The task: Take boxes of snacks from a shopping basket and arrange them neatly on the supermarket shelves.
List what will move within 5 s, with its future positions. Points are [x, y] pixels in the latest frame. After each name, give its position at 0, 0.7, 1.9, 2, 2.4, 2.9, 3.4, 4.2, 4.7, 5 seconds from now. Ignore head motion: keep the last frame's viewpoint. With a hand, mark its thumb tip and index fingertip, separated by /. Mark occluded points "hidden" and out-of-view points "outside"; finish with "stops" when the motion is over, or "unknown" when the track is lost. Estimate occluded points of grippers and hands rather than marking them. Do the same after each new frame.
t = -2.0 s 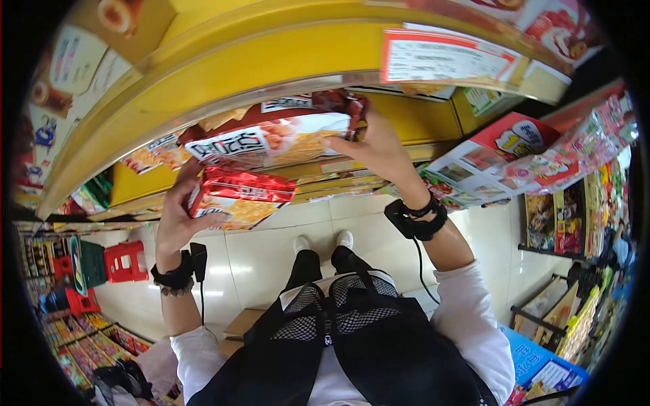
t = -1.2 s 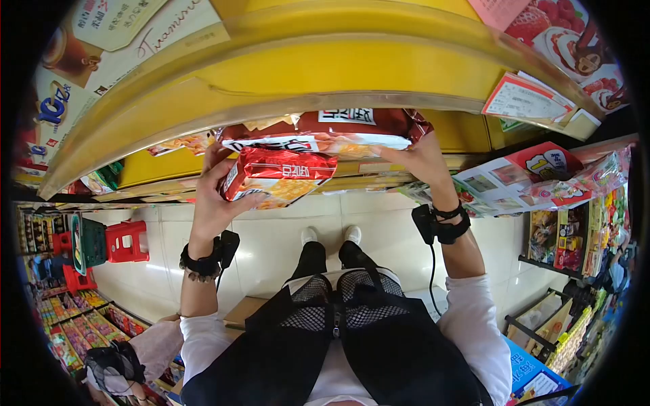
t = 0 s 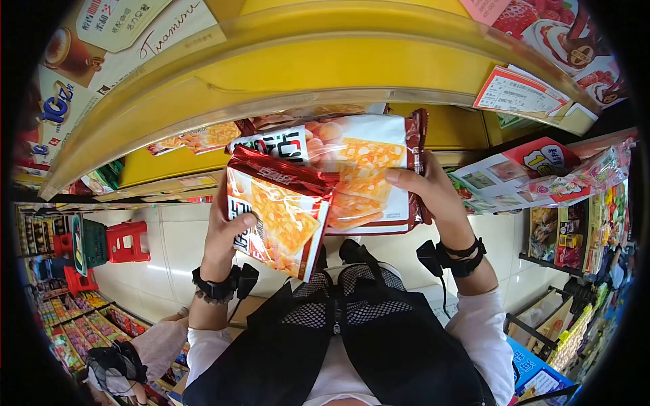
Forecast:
small red cracker pack: [278, 215] [268, 236] [264, 245] [264, 244] [269, 243] [275, 252] [267, 279] [184, 334] [146, 342] [132, 340]
large maroon and white cracker bag: [335, 173] [327, 191] [318, 207] [320, 206] [326, 206] [326, 212] [312, 240] [179, 305] [131, 320] [121, 324]
large dark green and white cracker bag: hidden hidden hidden hidden [439, 105] [446, 111] [398, 187] [160, 319] [106, 297] [92, 290]
left hand: [254, 215]/[235, 170] [240, 220]/[265, 205] [240, 226]/[263, 224] [238, 225]/[260, 221] [244, 225]/[268, 216] [252, 239]/[273, 227] [244, 270]/[261, 257] [175, 339]/[178, 326] [142, 347]/[142, 335] [131, 346]/[130, 337]
right hand: [389, 172]/[387, 152] [387, 205]/[372, 154] [456, 43]/[462, 30] [459, 45]/[465, 33] [463, 60]/[466, 48] [478, 111]/[482, 87] [449, 186]/[438, 134] [162, 329]/[145, 301] [103, 293]/[97, 279] [90, 289]/[87, 280]

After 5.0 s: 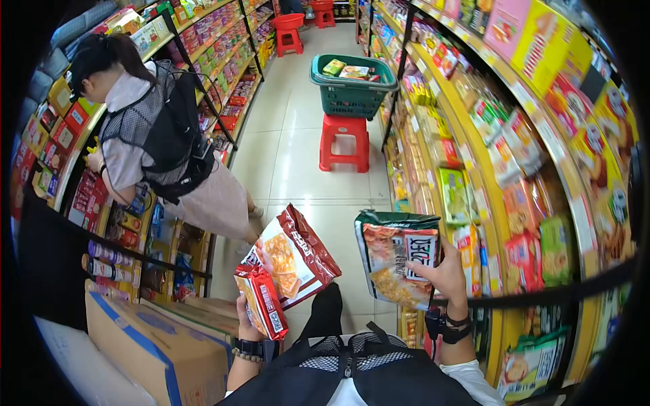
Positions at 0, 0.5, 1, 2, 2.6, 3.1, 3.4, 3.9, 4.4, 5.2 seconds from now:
small red cracker pack: [261, 301] [288, 116] [314, 54] [333, 41] [332, 41] [333, 41] [333, 41] [334, 43] [337, 44] [332, 34]
large maroon and white cracker bag: [287, 259] [317, 85] [336, 37] [345, 34] stops
large dark green and white cracker bag: [398, 258] [393, 97] [383, 50] [370, 43] [374, 52] [375, 53] [376, 55] [375, 54] [373, 50] [375, 48]
left hand: [241, 290]/[261, 283] [273, 112]/[283, 113] [304, 49]/[309, 52] [330, 36]/[330, 41] [330, 35]/[325, 40] [328, 40]/[322, 41] [329, 39]/[323, 40] [331, 40]/[326, 43] [336, 41]/[330, 44] unknown
right hand: [410, 264]/[424, 244] [404, 95]/[407, 94] [392, 45]/[393, 48] [374, 39]/[375, 44] [377, 47]/[378, 52] [379, 48]/[383, 55] [379, 50]/[384, 56] [379, 50]/[381, 56] [377, 47]/[377, 52] [379, 45]/[379, 49]

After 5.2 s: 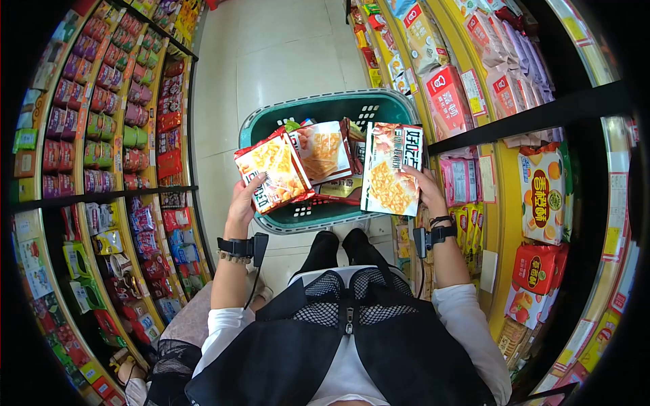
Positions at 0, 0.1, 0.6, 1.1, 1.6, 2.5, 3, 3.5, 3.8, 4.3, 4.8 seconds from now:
small red cracker pack: [278, 173] [275, 172] [316, 168] [347, 175] [404, 171] [399, 171] [397, 170] [394, 166] [392, 165] [390, 169] [388, 170]
large maroon and white cracker bag: [315, 154] [315, 154] [315, 154] [315, 154] [310, 152] [312, 152] [310, 140] [324, 120] [315, 124] stops
large dark green and white cracker bag: [393, 168] [395, 171] [386, 185] [390, 202] [434, 206] [429, 205] [429, 204] [426, 201] [425, 198] [423, 201] [421, 202]
red, white and gold almond cookie pack: [341, 187] [341, 187] [341, 187] [341, 187] [341, 187] [341, 187] [341, 187] [341, 187] [341, 187] [345, 177] [351, 172]
right hand: [405, 168]/[401, 166] [407, 170]/[403, 167] [408, 183]/[395, 171] [409, 203]/[396, 190] [454, 210]/[441, 193] [449, 210]/[438, 192] [447, 207]/[438, 193] [444, 204]/[434, 191] [443, 201]/[434, 189] [442, 204]/[432, 194] [440, 204]/[429, 191]

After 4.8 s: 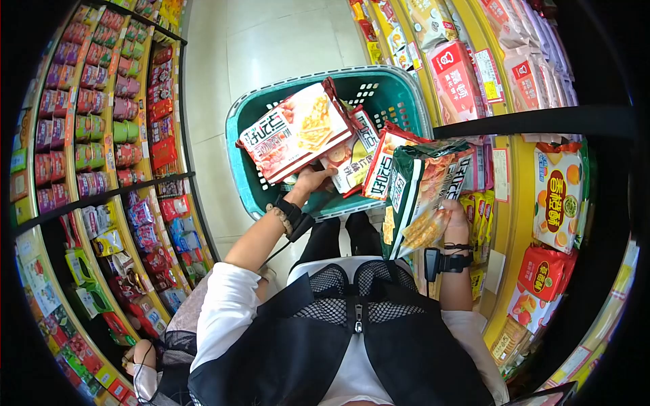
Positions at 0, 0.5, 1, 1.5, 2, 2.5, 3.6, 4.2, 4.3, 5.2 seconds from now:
small red cracker pack: [390, 161] [390, 162] [393, 162] [397, 156] [391, 151] [377, 151] hidden [303, 149] [294, 144] [300, 151]
large dark green and white cracker bag: [426, 198] [426, 198] [428, 197] [435, 194] [430, 187] [417, 187] [378, 187] [387, 148] [383, 143] [376, 141]
red, white and gold almond cookie pack: [350, 156] [351, 156] [350, 166] [348, 186] [330, 214] [283, 176] [301, 140] [249, 139] [239, 139] [244, 147]
left hand: [340, 171]/[330, 171] [350, 170]/[337, 164] [346, 172]/[351, 176] [333, 190]/[341, 196] [307, 226]/[316, 226] [275, 222]/[273, 188] [278, 186]/[300, 159] [241, 183]/[252, 156] [234, 182]/[244, 156] [234, 193]/[246, 164]
right hand: [447, 201]/[435, 185] [445, 202]/[436, 184] [448, 202]/[439, 185] [454, 204]/[442, 188] [451, 192]/[439, 174] [440, 194]/[427, 172] [401, 184]/[383, 173] [408, 151]/[396, 145] [401, 145]/[392, 142] [411, 159]/[421, 156]

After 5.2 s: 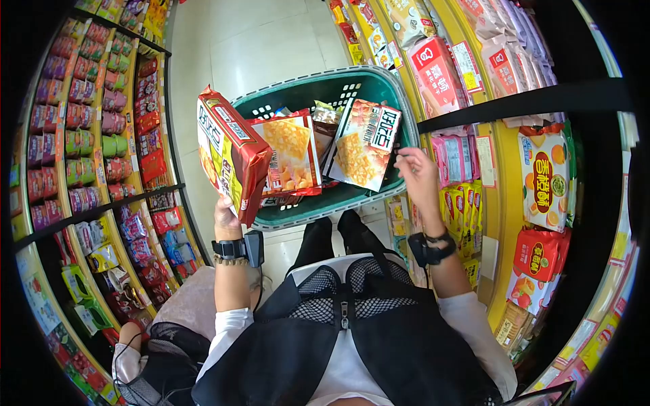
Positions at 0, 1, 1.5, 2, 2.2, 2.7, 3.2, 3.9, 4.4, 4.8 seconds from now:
small red cracker pack: [287, 155] [389, 279] [426, 342] [415, 345] [416, 329] [419, 302] [416, 295] [409, 301] [413, 306] [416, 319]
large dark green and white cracker bag: [363, 144] [363, 144] [363, 144] [363, 144] [363, 144] [359, 134] [353, 128] [347, 131] [359, 137] [389, 164]
red, white and gold almond cookie pack: [232, 154] [358, 258] [422, 332] [414, 323] [414, 302] [409, 262] [406, 257] [400, 263] [406, 269] [416, 283]
left hand: [225, 200]/[235, 172] [308, 289]/[335, 248] [392, 353]/[407, 329] [388, 344]/[407, 318] [392, 321]/[403, 301] [369, 110]/[374, 92] [365, 113]/[367, 101] [359, 110]/[363, 103] [363, 118]/[378, 102] [383, 160]/[408, 125]
right hand: [397, 155]/[406, 152] [426, 332]/[441, 308] [426, 347]/[427, 338] [426, 352]/[432, 330] [427, 338]/[431, 314] [436, 308]/[434, 293] [427, 303]/[428, 280] [418, 312]/[420, 285] [423, 315]/[424, 291] [425, 331]/[430, 304]

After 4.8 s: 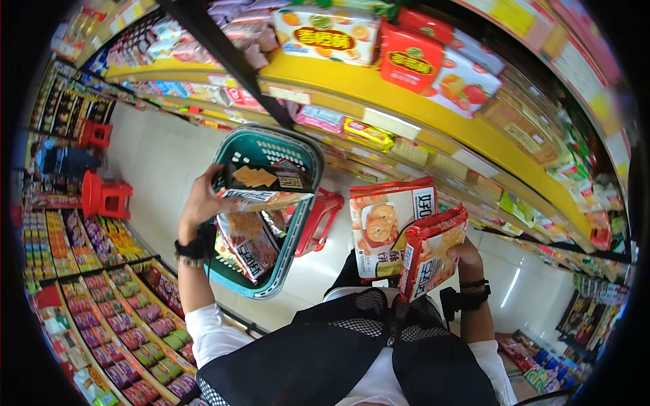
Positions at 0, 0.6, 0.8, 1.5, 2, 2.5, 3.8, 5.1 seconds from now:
small red cracker pack: [434, 253] [517, 290] [544, 308] [547, 340] [563, 342] [578, 335] [597, 313] [597, 306]
large dark green and white cracker bag: [264, 189] [442, 226] [520, 244] [580, 285] [596, 291] [608, 288] [615, 280] [606, 289]
red, white and gold almond cookie pack: [392, 228] [511, 264] [549, 284] [556, 321] [571, 325] [583, 320] [599, 301] [595, 298]
left hand: [240, 197]/[232, 165] [449, 248]/[429, 207] [535, 250]/[534, 228] [594, 278]/[596, 271] [605, 289]/[603, 286] [616, 284]/[616, 281] [619, 283]/[620, 278] [609, 297]/[609, 291]
right hand: [451, 255]/[436, 227] [529, 295]/[525, 270] [550, 312]/[547, 294] [547, 346]/[546, 339] [564, 347]/[563, 340] [578, 338]/[577, 333] [598, 316]/[597, 312] [600, 308]/[597, 304]

